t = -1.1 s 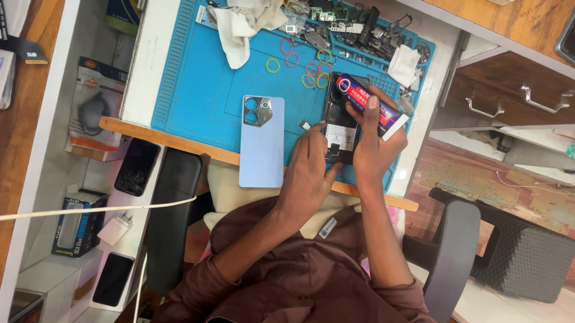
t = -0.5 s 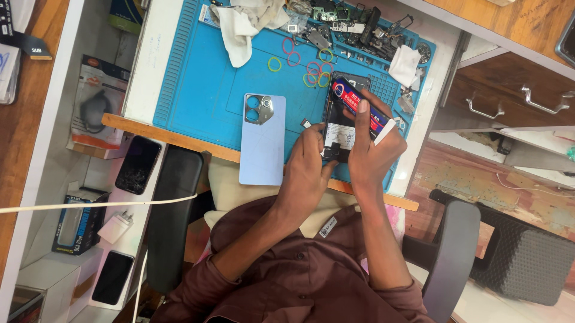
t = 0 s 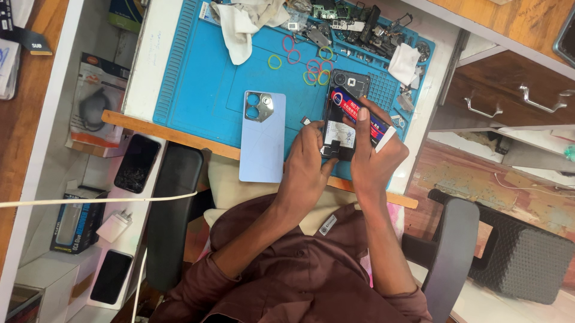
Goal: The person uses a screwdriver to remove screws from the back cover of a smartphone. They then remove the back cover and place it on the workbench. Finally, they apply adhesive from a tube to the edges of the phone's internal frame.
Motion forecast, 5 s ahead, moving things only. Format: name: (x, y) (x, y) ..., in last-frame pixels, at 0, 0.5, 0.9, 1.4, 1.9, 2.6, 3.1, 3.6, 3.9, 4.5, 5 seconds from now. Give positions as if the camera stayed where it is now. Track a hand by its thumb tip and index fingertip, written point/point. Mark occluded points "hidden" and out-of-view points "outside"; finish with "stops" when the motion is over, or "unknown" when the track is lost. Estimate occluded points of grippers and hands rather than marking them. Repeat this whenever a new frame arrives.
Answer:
red and blue adhesive tube: (362, 118) (359, 128) (357, 139) (355, 151) (356, 162) (358, 171) (358, 178) (363, 184) (364, 184) (371, 184) (376, 186)
left hand: (336, 162)/(322, 127) (335, 163)/(322, 126) (335, 162)/(321, 126) (335, 162)/(320, 126) (336, 164)/(323, 128) (332, 161)/(321, 127) (320, 158)/(317, 129) (317, 162)/(337, 112) (312, 161)/(341, 126) (314, 155)/(342, 127) (313, 152)/(345, 124)
right hand: (363, 109)/(361, 101) (359, 121)/(359, 112) (359, 132)/(360, 122) (356, 147)/(359, 135) (356, 157)/(358, 144) (358, 166)/(359, 154) (358, 173)/(358, 161) (361, 179)/(362, 166) (362, 178)/(363, 167) (369, 177)/(369, 166) (375, 180)/(375, 168)

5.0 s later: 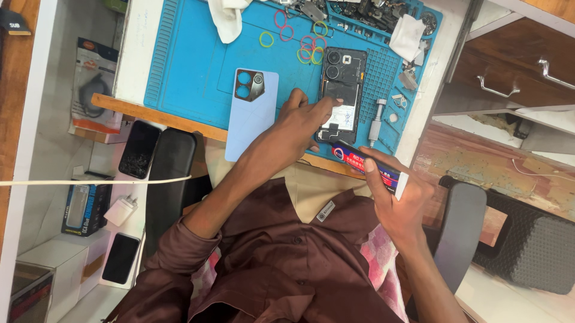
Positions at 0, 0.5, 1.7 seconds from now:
red and blue adhesive tube: (369, 168) (378, 171) (396, 170)
right hand: (368, 160)/(368, 149) (379, 162)/(380, 151) (396, 159)/(396, 151)

